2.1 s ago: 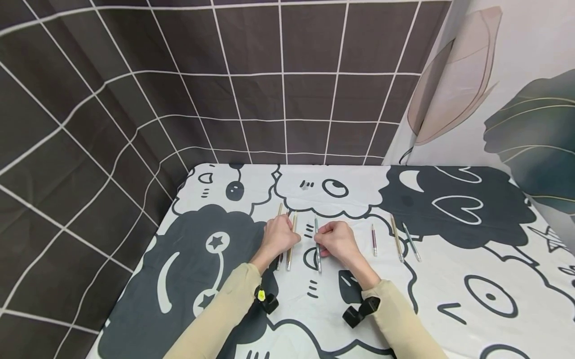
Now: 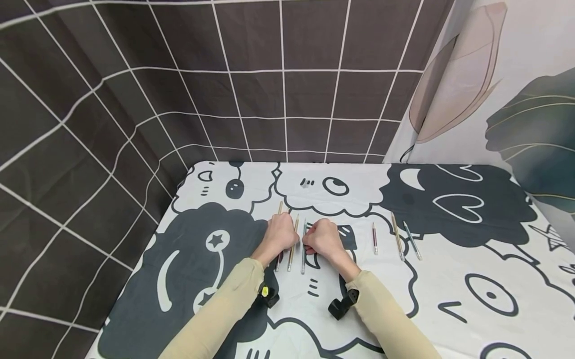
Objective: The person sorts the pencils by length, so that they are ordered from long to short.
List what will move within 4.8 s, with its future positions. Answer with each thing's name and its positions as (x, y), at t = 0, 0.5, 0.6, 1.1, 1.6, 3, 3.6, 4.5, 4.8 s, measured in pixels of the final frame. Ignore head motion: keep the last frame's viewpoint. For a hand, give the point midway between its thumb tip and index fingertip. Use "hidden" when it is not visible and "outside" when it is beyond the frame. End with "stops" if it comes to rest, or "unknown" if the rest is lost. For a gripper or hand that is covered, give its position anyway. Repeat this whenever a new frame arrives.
left hand: (296, 238) (295, 238) (295, 238) (294, 238) (294, 238) (305, 230) (334, 230) (360, 234) (374, 234)
right hand: (311, 241) (308, 241) (307, 241) (305, 241) (305, 240) (324, 230) (349, 226) (402, 222) (417, 224)

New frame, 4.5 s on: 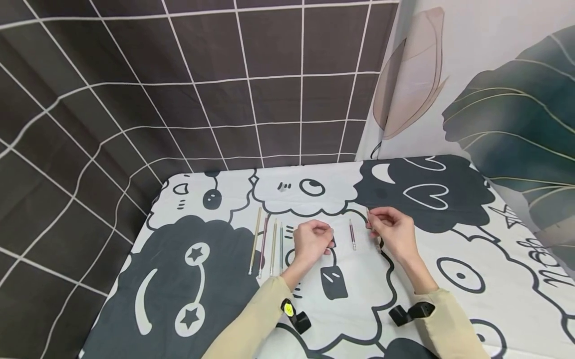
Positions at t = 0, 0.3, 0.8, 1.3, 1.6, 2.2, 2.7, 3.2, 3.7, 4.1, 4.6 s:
left hand: (337, 231) (350, 230) (370, 228) (376, 228) (379, 229) (381, 229) (381, 230) (379, 232) (380, 233) (380, 234) (382, 228)
right hand: (375, 216) (388, 217) (401, 220) (402, 222) (402, 224) (399, 226) (398, 227) (395, 229) stops

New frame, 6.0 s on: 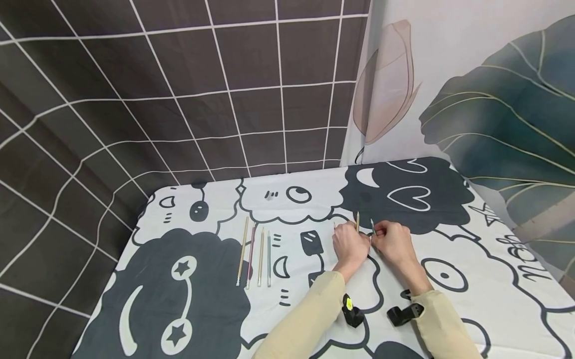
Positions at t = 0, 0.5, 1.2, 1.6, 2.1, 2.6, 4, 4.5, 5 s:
medium yellow pencil: (358, 232) (356, 228) (350, 227) (341, 229) (336, 231) (331, 232) (309, 236) (296, 241) (287, 247)
short teal pencil: (376, 235) (375, 235) (375, 235) (376, 235) (376, 235) (372, 235) (341, 241) (328, 244) (323, 246)
left hand: (365, 236) (364, 230) (356, 226) (349, 227) (343, 228) (338, 230) (315, 233) (300, 239) (290, 248)
right hand: (383, 234) (381, 235) (382, 236) (382, 235) (382, 237) (378, 236) (345, 236) (333, 239) (328, 242)

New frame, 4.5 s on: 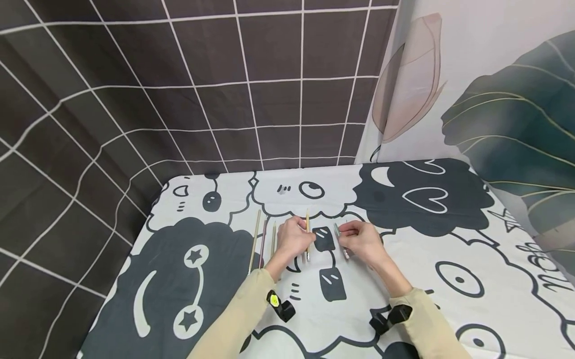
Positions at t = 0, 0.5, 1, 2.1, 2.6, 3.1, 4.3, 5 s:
medium yellow pencil: (308, 237) (299, 242) (293, 246) (290, 251) stops
short teal pencil: (341, 241) (336, 243) (331, 244) (319, 248) (316, 248) (311, 252) (302, 256) (301, 256)
left hand: (313, 236) (302, 243) (296, 246) (294, 253) (294, 256) (293, 254) stops
right hand: (346, 237) (341, 239) (335, 241) (325, 244) (321, 246) (317, 249) (307, 253) (305, 254)

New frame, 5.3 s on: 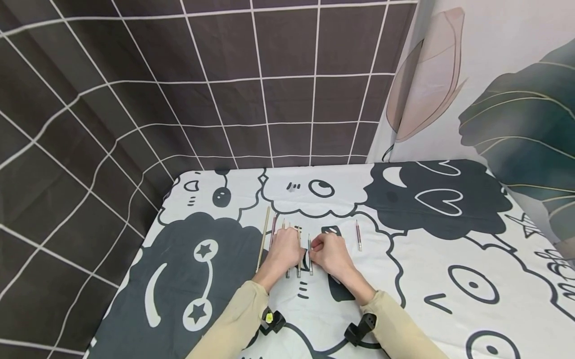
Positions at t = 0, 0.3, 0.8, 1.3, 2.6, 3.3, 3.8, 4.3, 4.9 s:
short pink pencil: (358, 234) (358, 234) hidden hidden (359, 235) (358, 235) (358, 235) (355, 236) (346, 241)
left hand: (302, 250) (305, 251) (307, 247) (304, 240) (294, 239) (293, 238) (292, 237) (290, 232) (289, 229)
right hand: (315, 252) (320, 249) (342, 235) (361, 229) (365, 233) (364, 233) (364, 236) (361, 237) (351, 239)

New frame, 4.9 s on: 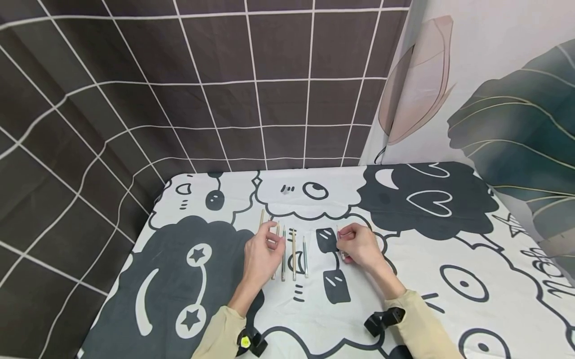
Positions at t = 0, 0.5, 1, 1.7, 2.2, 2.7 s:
short pink pencil: (341, 242) (332, 247) (323, 251) (317, 257) stops
right hand: (345, 241) (335, 245) (327, 249) (320, 253) stops

